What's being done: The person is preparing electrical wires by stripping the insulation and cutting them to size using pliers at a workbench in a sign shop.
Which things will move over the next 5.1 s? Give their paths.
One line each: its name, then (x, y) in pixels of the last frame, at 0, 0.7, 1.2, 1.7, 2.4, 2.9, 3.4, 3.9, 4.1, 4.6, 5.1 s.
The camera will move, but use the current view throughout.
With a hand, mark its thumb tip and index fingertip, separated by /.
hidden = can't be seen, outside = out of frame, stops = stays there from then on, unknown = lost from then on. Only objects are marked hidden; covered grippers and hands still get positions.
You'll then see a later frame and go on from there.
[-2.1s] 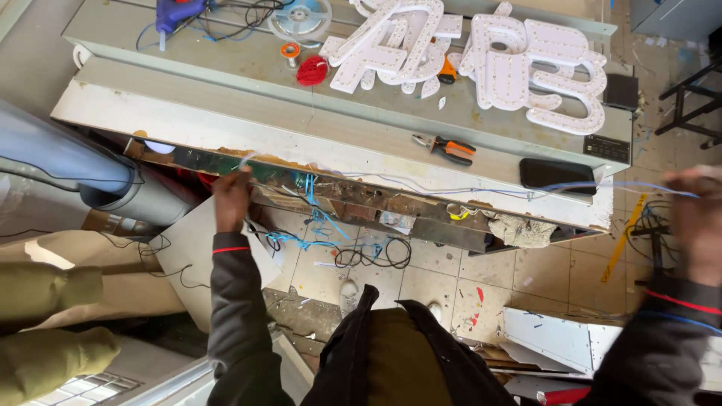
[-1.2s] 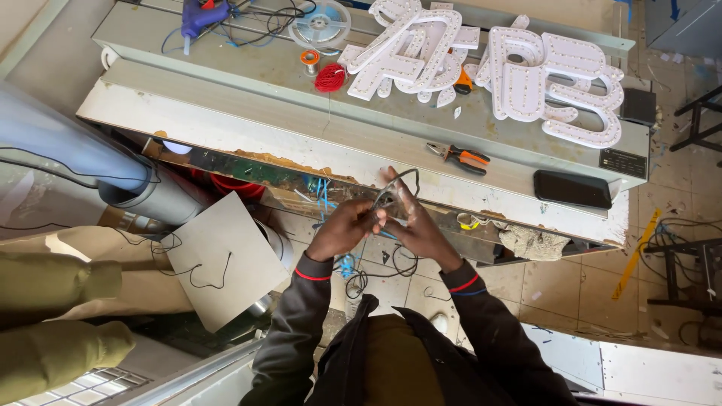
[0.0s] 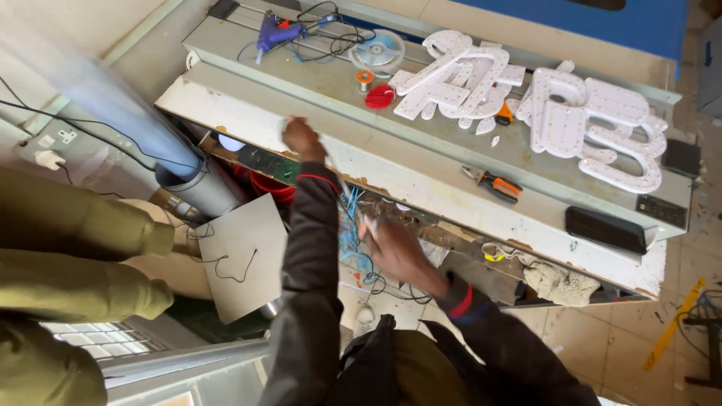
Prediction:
dark cable with blue and white inner wires: (344, 197) (444, 237) (465, 222) (476, 204) (477, 215) (504, 246) (512, 235) (457, 258) (445, 249) (501, 235) (517, 251)
left hand: (306, 129)/(304, 130) (408, 205)/(447, 229) (404, 229)/(411, 219) (393, 181)/(390, 182) (409, 182)/(410, 165) (472, 273)/(482, 274) (437, 248)/(435, 242) (441, 245)/(446, 254) (440, 244)/(442, 241) (410, 257)/(395, 261) (383, 275)/(376, 265)
right hand: (367, 233)/(365, 228) (464, 222)/(443, 227) (576, 239)/(555, 226) (684, 233)/(687, 238) (640, 201)/(588, 219) (592, 182)/(561, 194) (670, 222)/(657, 222) (533, 232)/(527, 215) (443, 261)/(442, 260) (649, 214)/(637, 216) (708, 216)/(697, 223)

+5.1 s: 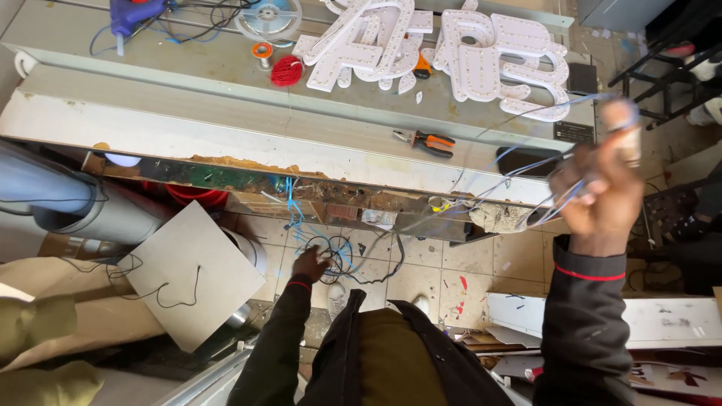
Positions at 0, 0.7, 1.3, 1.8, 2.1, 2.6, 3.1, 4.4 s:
dark cable with blue and white inner wires: (451, 205) (526, 206) (482, 216) (485, 216) (472, 206) (378, 229) (350, 227) (341, 190)
left hand: (334, 258)/(325, 250) (376, 208)/(384, 205) (361, 217)/(357, 213) (419, 253)/(431, 251) (353, 224)/(355, 217) (333, 215)/(338, 220) (338, 225)/(349, 216) (301, 160)/(318, 155)
right hand: (604, 144)/(597, 153) (714, 240)/outside (568, 253)/(559, 204) (552, 190)/(544, 137) (617, 202)/(612, 191) (470, 238)/(483, 226) (356, 239)/(356, 235) (353, 203)/(360, 215)

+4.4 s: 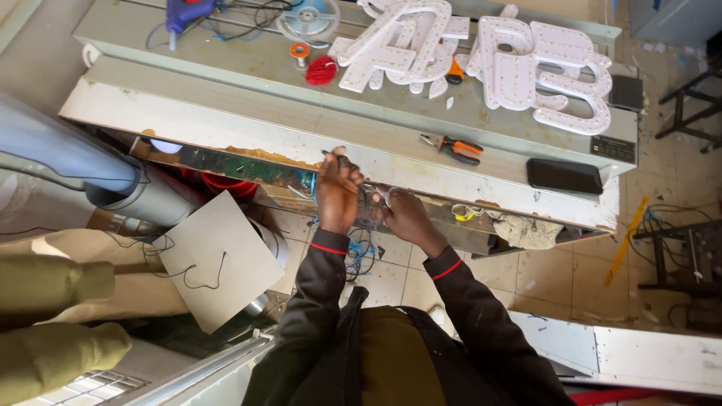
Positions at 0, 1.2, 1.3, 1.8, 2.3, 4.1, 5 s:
dark cable with blue and white inner wires: (363, 186) (402, 199) (406, 197) (410, 190) (379, 188) (335, 180) (411, 198)
left hand: (327, 154)/(344, 150) (380, 208)/(417, 221) (398, 229)/(413, 229) (334, 183)/(330, 178) (202, 141)/(209, 149) (304, 125)/(299, 123) (383, 210)/(394, 201)
right hand: (375, 200)/(380, 212) (420, 189)/(405, 190) (439, 182)/(424, 180) (545, 219)/(536, 221) (594, 219)/(596, 222) (351, 212)/(357, 210) (482, 208)/(458, 193)

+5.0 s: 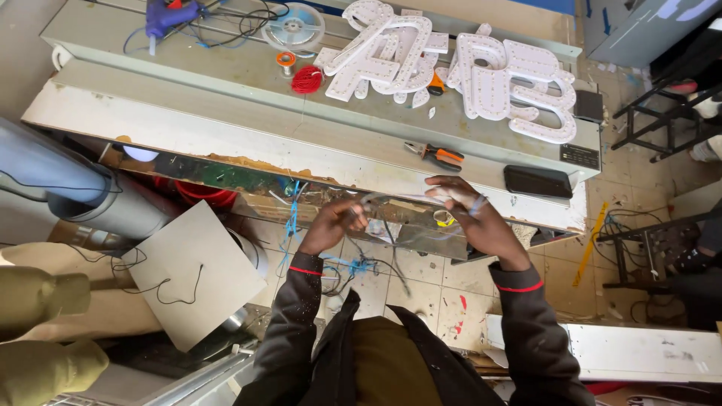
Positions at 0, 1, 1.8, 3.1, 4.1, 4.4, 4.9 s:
dark cable with blue and white inner wires: (384, 200) (384, 191) (354, 202) (380, 243) (273, 195) (378, 218) (376, 207)
left hand: (357, 212)/(368, 203) (167, 142)/(181, 145) (290, 162)/(297, 170) (301, 202)/(305, 213) (238, 146)/(244, 143) (354, 174)/(362, 171) (371, 178)/(378, 184)
right hand: (450, 206)/(427, 193) (631, 193)/(617, 203) (490, 195)/(485, 183) (522, 224)/(513, 223) unknown

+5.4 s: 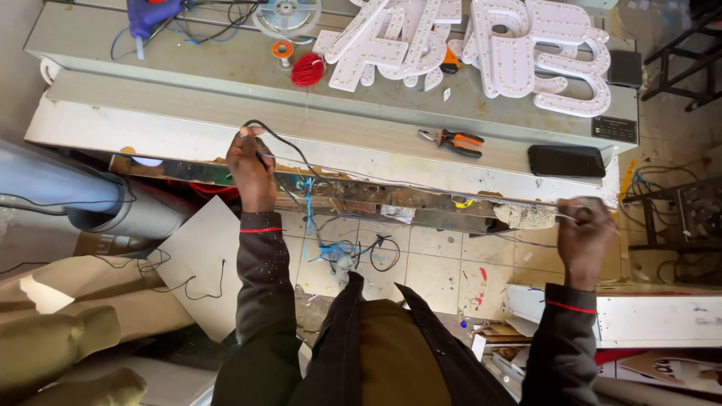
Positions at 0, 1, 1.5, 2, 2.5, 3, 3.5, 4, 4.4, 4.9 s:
orange and black pliers: (453, 141) (446, 151) (402, 192) (417, 215) (422, 213) (409, 209) (405, 203) (475, 211) (572, 257) (472, 234)
dark cable with blue and white inner wires: (350, 178) (371, 167) (386, 170) (391, 183) (403, 189) (401, 188) (389, 199) (375, 202) (368, 185) (439, 227)
left hand: (244, 129)/(265, 132) (378, 172)/(380, 139) (391, 182)/(396, 156) (390, 194)/(397, 169) (392, 204)/(404, 180) (397, 214)/(406, 174) (391, 201)/(400, 173) (352, 177)/(354, 160) (346, 167)/(348, 160) (439, 220)/(444, 218)
right hand: (557, 209)/(557, 210) (447, 166)/(446, 147) (386, 221)/(395, 197) (402, 206)/(404, 223) (417, 231)/(414, 218) (402, 226)/(399, 220) (393, 222)/(393, 217) (452, 215)/(451, 206) (565, 245)/(570, 237) (498, 219)/(490, 223)

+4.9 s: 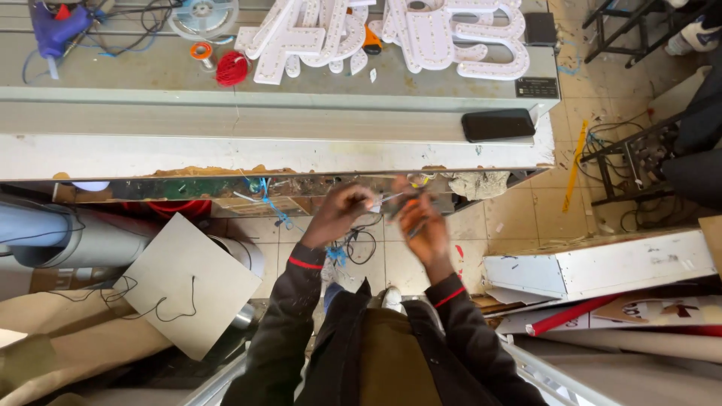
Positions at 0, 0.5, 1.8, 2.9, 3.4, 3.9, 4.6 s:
orange and black pliers: (406, 208) (460, 148) (475, 196) (385, 113) (402, 180) (423, 177) (475, 125)
dark cable with blue and white inner wires: (372, 205) (312, 200) (272, 142) (328, 209) (392, 156) (411, 170) (429, 121)
left hand: (369, 198)/(374, 196) (235, 207)/(230, 203) (277, 120)/(286, 131) (291, 175)/(297, 179) (403, 138)/(425, 146) (435, 139)/(437, 142) (425, 122)/(434, 115)
right hand: (428, 189)/(421, 194) (468, 133)/(455, 124) (469, 193)/(471, 187) (373, 118)/(365, 115) (401, 194)/(389, 196) (415, 188)/(405, 180) (448, 119)/(461, 107)

